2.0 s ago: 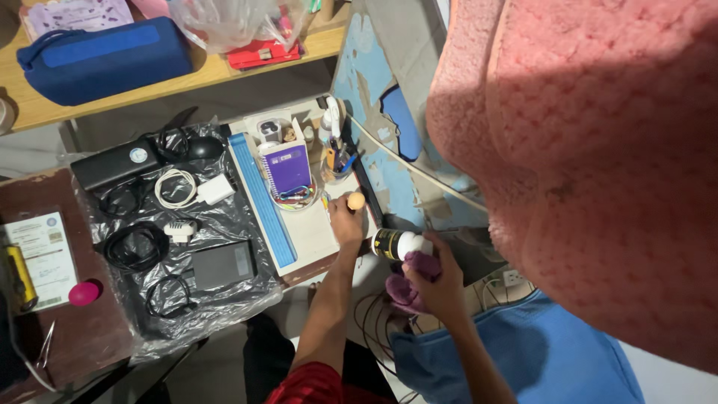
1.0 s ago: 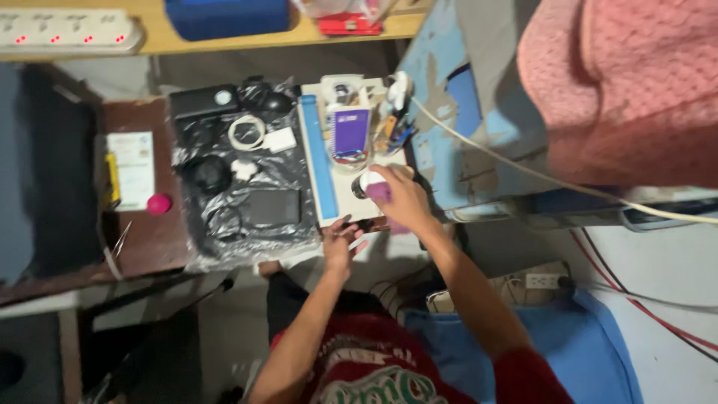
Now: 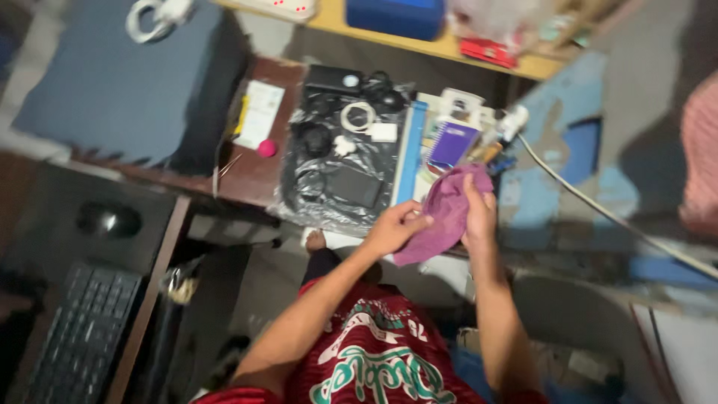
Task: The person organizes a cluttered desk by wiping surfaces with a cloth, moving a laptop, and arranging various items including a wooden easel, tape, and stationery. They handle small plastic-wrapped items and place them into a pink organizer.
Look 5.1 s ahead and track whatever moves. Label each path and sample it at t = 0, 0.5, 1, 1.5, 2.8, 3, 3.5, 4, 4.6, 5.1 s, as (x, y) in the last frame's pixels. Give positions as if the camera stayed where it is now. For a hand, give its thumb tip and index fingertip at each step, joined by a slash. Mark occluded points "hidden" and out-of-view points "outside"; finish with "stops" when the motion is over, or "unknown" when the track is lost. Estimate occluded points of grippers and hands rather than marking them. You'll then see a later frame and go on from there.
purple cloth: (445, 213) (322, 195) (354, 190) (336, 175) (386, 213) (423, 228) (466, 269) (461, 256) (397, 235) (408, 225)
bright pink egg-shaped sponge: (267, 147) (267, 147) (276, 147) (236, 134) (341, 160) (369, 180) (434, 210) (402, 206) (342, 195) (361, 183)
left hand: (428, 223)/(426, 220) (302, 185)/(303, 173) (281, 165)/(289, 154) (234, 118)/(249, 129) (338, 147)/(350, 155) (372, 153)/(375, 174) (425, 203)/(432, 201) (400, 214)/(405, 198) (342, 185)/(340, 179) (354, 175)/(360, 168)
right hand: (469, 177)/(459, 174) (313, 185)/(318, 172) (351, 179)/(363, 168) (337, 154)/(336, 148) (392, 198)/(397, 189) (442, 220)/(436, 226) (482, 256)/(482, 252) (453, 247)/(471, 234) (387, 232)/(392, 214) (396, 219)/(404, 202)

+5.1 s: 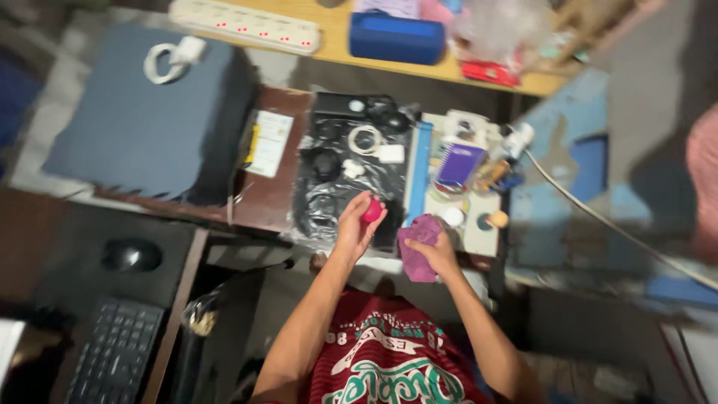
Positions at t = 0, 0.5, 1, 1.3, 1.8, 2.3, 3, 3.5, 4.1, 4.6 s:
purple cloth: (420, 247) (369, 233) (395, 231) (396, 237) (372, 215) (368, 209) (414, 241) (489, 313) (501, 322) (507, 340)
bright pink egg-shaped sponge: (371, 210) (299, 224) (331, 212) (332, 214) (278, 181) stops
metal tweezers: hidden (244, 194) (244, 194) (244, 194) hidden hidden (390, 208) (492, 272) (514, 276) (522, 291)
left hand: (364, 200)/(369, 193) (293, 203)/(301, 206) (329, 194)/(333, 199) (340, 212)/(333, 202) (290, 189)/(280, 178) (270, 201)/(271, 184) (383, 195)/(389, 188) (484, 257)/(489, 253) (463, 254)/(461, 239) (479, 259)/(468, 237)
right hand: (408, 242)/(415, 224) (357, 232)/(359, 211) (383, 226)/(388, 208) (384, 233)/(390, 214) (360, 212)/(365, 192) (357, 209)/(364, 190) (404, 239)/(410, 222) (506, 314)/(486, 280) (498, 323)/(491, 288) (505, 339)/(501, 305)

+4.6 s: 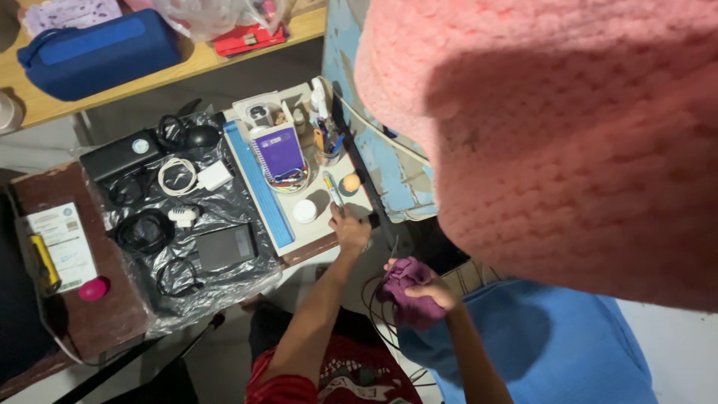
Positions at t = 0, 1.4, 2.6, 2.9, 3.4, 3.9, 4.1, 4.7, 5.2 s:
purple cloth: (411, 292) (368, 245) (373, 232) (384, 246) (382, 243) (317, 245) (237, 230) (88, 293) outside
metal tweezers: (395, 247) (331, 220) (330, 210) (325, 214) (319, 206) hidden hidden hidden hidden
left hand: (366, 219)/(347, 204) (331, 237)/(335, 233) (334, 225)/(330, 226) (331, 216)/(325, 221) (335, 214)/(326, 218) (321, 231)/(336, 232) (206, 234)/(234, 223) (74, 314)/(55, 301) outside
right hand: (407, 294)/(393, 261) (360, 260)/(348, 241) (364, 242)/(350, 220) (375, 254)/(360, 229) (371, 251)/(357, 228) (311, 252)/(286, 237) (205, 241)/(190, 225) (68, 281)/(67, 268) outside

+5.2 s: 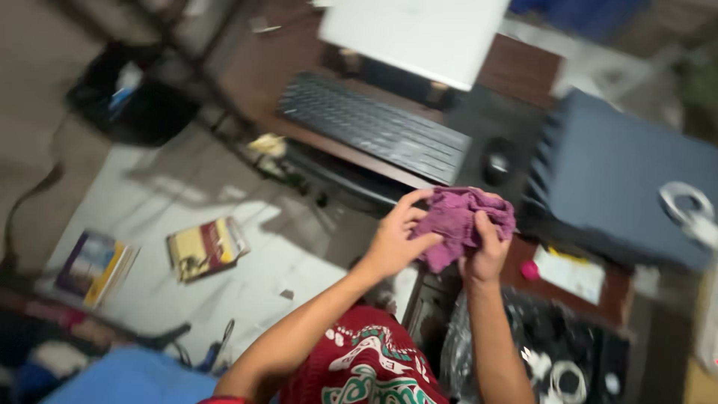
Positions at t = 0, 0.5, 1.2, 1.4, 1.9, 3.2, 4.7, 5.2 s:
purple cloth: (460, 222) (229, 201) (61, 150) (58, 98) (129, 3) outside (654, 65) outside
left hand: (438, 241)/(429, 196) (170, 208)/(176, 200) outside outside outside outside (701, 28)/(688, 52) outside
right hand: (481, 215)/(486, 198) (239, 166)/(244, 161) (105, 137)/(115, 136) (133, 96)/(141, 98) (154, 19)/(160, 25) outside (650, 73)/(641, 93) outside

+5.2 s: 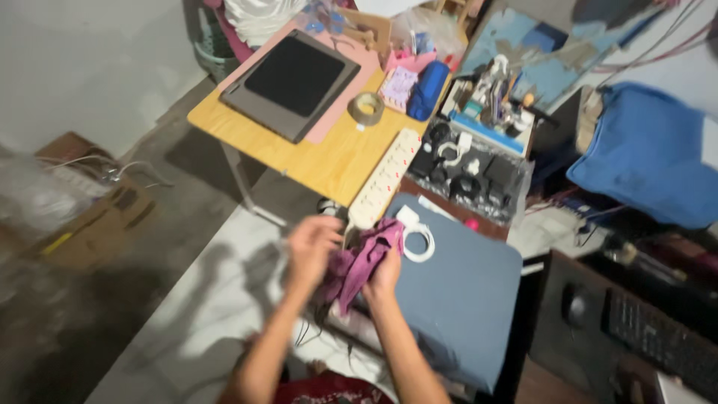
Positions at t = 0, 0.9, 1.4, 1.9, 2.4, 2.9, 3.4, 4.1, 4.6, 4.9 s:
purple cloth: (361, 263) (280, 51) (297, 52) (299, 57) (291, 16) stops
left hand: (329, 226)/(333, 223) (210, 79)/(218, 84) (286, 51)/(298, 41) (283, 32)/(292, 33) outside outside outside outside outside outside
right hand: (397, 234)/(383, 230) (324, 62)/(325, 61) (290, 68)/(304, 67) (291, 71)/(307, 72) (312, 11)/(323, 9) (333, 15)/(347, 16) outside outside outside (328, 6)/(342, 11)

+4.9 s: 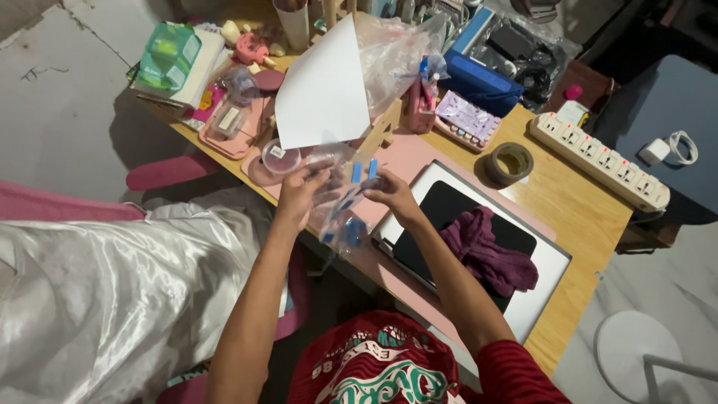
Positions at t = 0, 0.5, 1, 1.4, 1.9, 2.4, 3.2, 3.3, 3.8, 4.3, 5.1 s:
clear plastic wrap with blue tabs: (346, 200) (370, 190) (374, 180) (367, 174) (340, 169) (395, 152) (504, 213) (516, 219) (525, 234) (508, 210) (509, 202)
left hand: (326, 173)/(332, 163) (300, 172)/(311, 164) (329, 151)/(338, 145) (353, 148)/(354, 143) (307, 145)/(308, 141) (341, 142)/(347, 137) (443, 130)/(489, 156) (483, 156)/(499, 161) (517, 195)/(521, 200) (486, 167)/(495, 169) (475, 168)/(479, 166)
right hand: (367, 193)/(366, 174) (370, 171)/(369, 167) (373, 167)/(373, 162) (391, 176)/(382, 155) (382, 159)/(380, 155) (456, 139)/(455, 129) (598, 184)/(601, 171) (594, 186)/(597, 171) (604, 187)/(610, 175) (586, 195)/(558, 178) (561, 193)/(557, 185)

